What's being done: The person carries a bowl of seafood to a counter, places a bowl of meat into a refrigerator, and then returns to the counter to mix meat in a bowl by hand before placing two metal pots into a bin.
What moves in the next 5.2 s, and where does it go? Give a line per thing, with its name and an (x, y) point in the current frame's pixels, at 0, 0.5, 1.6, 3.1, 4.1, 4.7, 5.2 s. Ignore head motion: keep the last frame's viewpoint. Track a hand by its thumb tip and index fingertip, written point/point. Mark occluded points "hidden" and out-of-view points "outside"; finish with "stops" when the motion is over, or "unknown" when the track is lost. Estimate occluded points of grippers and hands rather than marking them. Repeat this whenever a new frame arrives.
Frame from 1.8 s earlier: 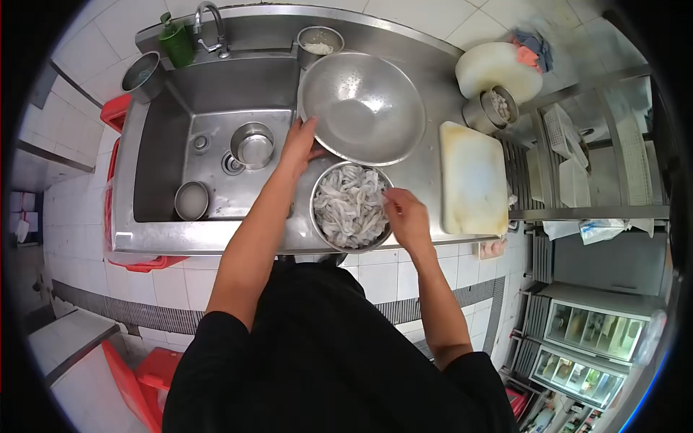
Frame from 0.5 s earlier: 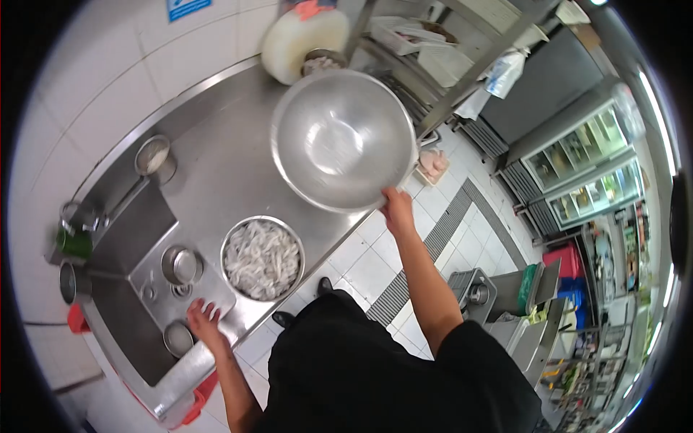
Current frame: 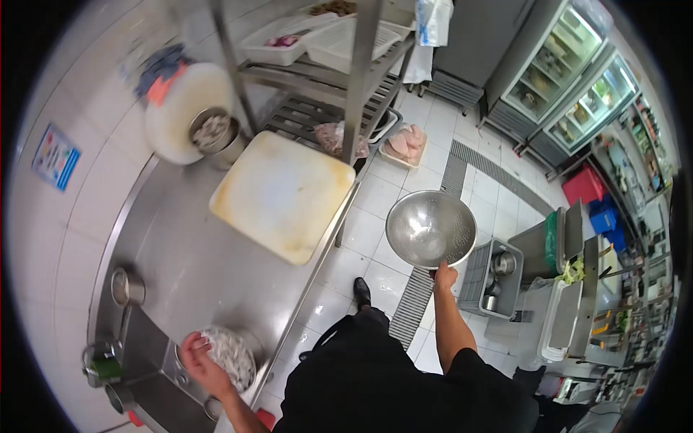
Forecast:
large steel colander bowl: (430, 229) (388, 165) hidden (339, 166) (339, 166) hidden hidden
steel pot of pale seafood strips: (230, 358) (230, 358) (230, 358) (340, 245) (506, 122) (527, 115) (570, 132)
left hand: (197, 344)/(196, 335) (338, 279)/(316, 264) (327, 279)/(313, 273) (327, 279)/(323, 276) (495, 115)/(496, 116) (524, 106)/(523, 107) (561, 122)/(561, 123)
right hand: (441, 261)/(437, 266) (404, 184)/(403, 192) (406, 246)/(405, 248) (483, 309)/(481, 310) (533, 181)/(531, 185) (571, 148)/(569, 151) (576, 137)/(573, 141)

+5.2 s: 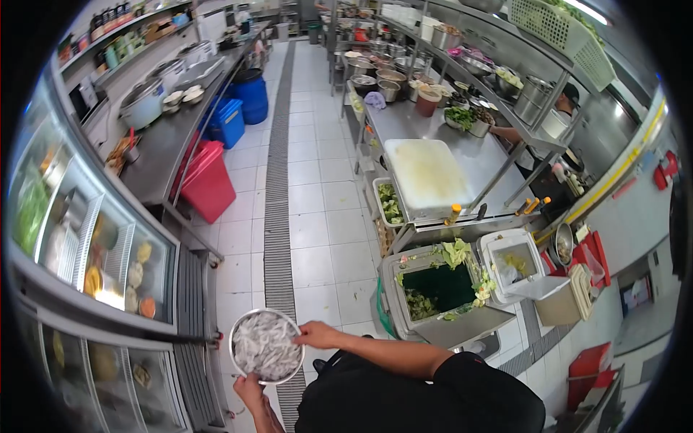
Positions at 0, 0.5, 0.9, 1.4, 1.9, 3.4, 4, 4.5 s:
steel pot of pale seafood strips: (266, 345) (275, 219) (248, 167) (263, 117) (272, 78) (364, 40) (379, 59) (376, 53)
light purple cloth: (375, 100) (375, 100) (375, 100) (372, 96) (335, 103) (313, 108) (288, 100) (305, 99)
left hand: (253, 376)/(255, 374) (254, 237)/(256, 235) (228, 174)/(230, 173) (245, 117)/(247, 117) (262, 77)/(262, 78) (352, 36)/(352, 36) (368, 51)/(368, 53) (377, 52)/(374, 54)
right hand: (294, 340)/(300, 341) (301, 218)/(302, 227) (290, 138)/(292, 142) (357, 93)/(364, 91) (334, 85)/(336, 90) (316, 98)/(314, 100) (293, 91)/(292, 95) (306, 87)/(306, 92)

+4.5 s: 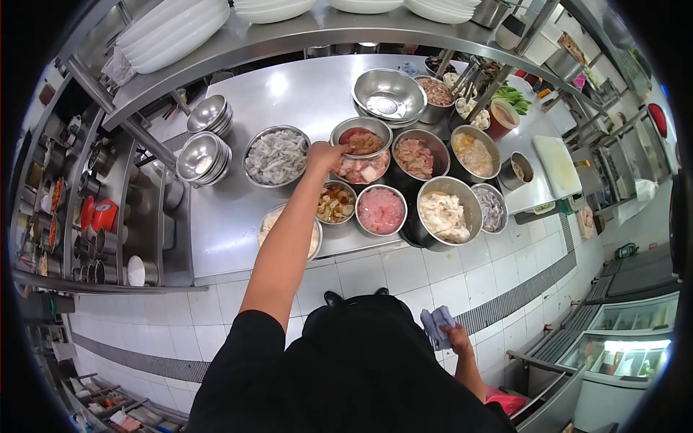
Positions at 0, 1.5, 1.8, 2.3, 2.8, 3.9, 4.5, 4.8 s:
steel pot of pale seafood strips: (277, 157) (277, 157) (277, 157) (277, 157) (277, 157) (277, 157) (268, 158) (245, 149)
light purple cloth: (436, 326) (457, 309) (504, 268) (519, 194) stops
small steel bowl of red meat: (362, 139) (231, 223) stops
left hand: (343, 143)/(336, 156) (220, 221)/(212, 220) (368, 243)/(367, 238) (433, 251)/(429, 248) (438, 251)/(434, 247) (284, 161)/(268, 152) (254, 179)/(255, 179) (226, 172)/(226, 171)
right hand: (442, 329)/(440, 326) (470, 306)/(468, 301) (524, 261)/(519, 256) (525, 197)/(529, 187) (492, 212)/(487, 197) (513, 215)/(512, 209) (510, 238)/(510, 238) (499, 296)/(496, 298)

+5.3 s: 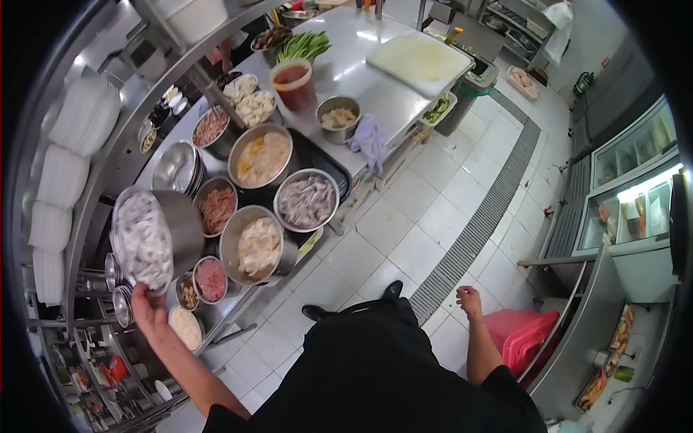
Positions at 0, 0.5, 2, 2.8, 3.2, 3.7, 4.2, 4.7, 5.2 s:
steel pot of pale seafood strips: (152, 238) (405, 148) (591, 143) (599, 106) (601, 94) (595, 85) (595, 78) (618, 76) (625, 82)
steel refrigerator door: hidden hidden (606, 96) (606, 96) (606, 96) (612, 50) (596, 37) stops
left hand: (145, 283)/(145, 273) (379, 159)/(382, 158) (506, 86)/(503, 85) (600, 59)/(600, 61) (620, 62)/(619, 62) (614, 47)/(611, 48) (588, 32)/(589, 33) (584, 36)/(585, 38) (584, 37)/(584, 38)
right hand: (458, 289)/(457, 289) (467, 160)/(458, 167) (594, 147)/(593, 150) (601, 108)/(601, 110) (601, 94)/(602, 94) (593, 83)/(594, 83) (596, 78)/(596, 79) (617, 77)/(617, 78) (626, 81)/(626, 86)

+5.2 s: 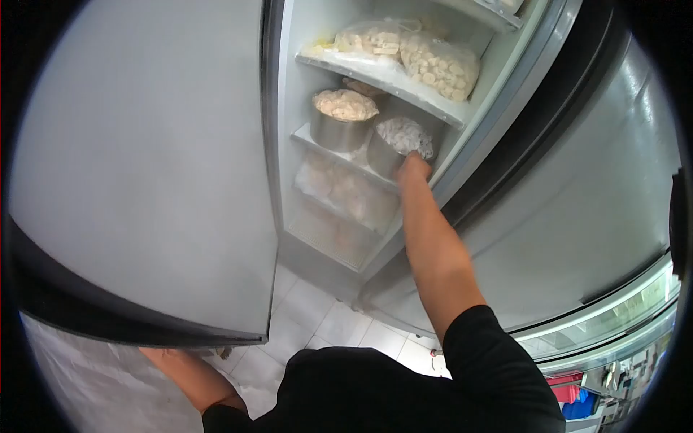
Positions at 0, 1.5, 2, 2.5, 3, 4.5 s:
left hand: (165, 326)/(164, 310) (457, 336)/(451, 320) (474, 387)/(469, 385) outside (529, 428)/(526, 427) outside
right hand: (411, 150)/(413, 156) outside outside outside outside unknown

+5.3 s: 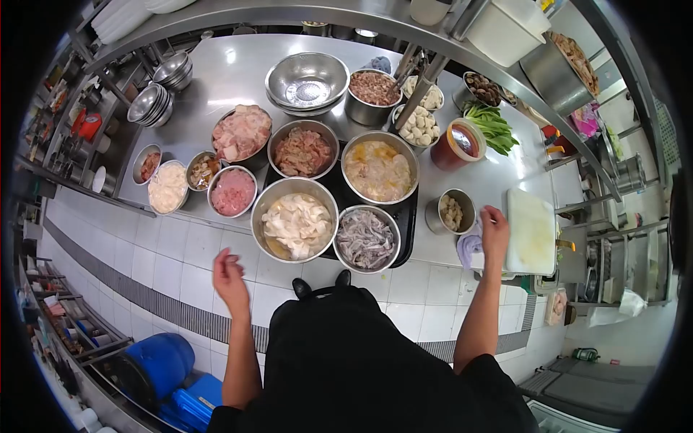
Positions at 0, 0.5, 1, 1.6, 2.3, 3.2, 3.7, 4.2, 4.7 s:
light purple cloth: (470, 250) (489, 232) (526, 236) (526, 236) (526, 236) (490, 244) (488, 233) (535, 197) hidden
steel pot of meat in yellow marinade: (380, 169) (374, 168) (371, 167) (372, 167) (370, 166) (371, 166) (371, 162) (378, 126) (299, 116)
left hand: (234, 259)/(233, 248) (382, 210)/(370, 194) (383, 207)/(370, 199) (383, 206)/(370, 197) (387, 207)/(372, 199) (388, 206)/(374, 199) (389, 198)/(376, 194) (411, 177)/(391, 174) (301, 197)/(265, 193)
right hand: (482, 211)/(485, 208) (462, 238)/(477, 229) (481, 214)/(485, 210) (390, 169)/(386, 172) (392, 182)/(391, 186) (474, 221)/(475, 224) (488, 225)/(489, 223) (454, 194)/(464, 177) (365, 69)/(342, 62)

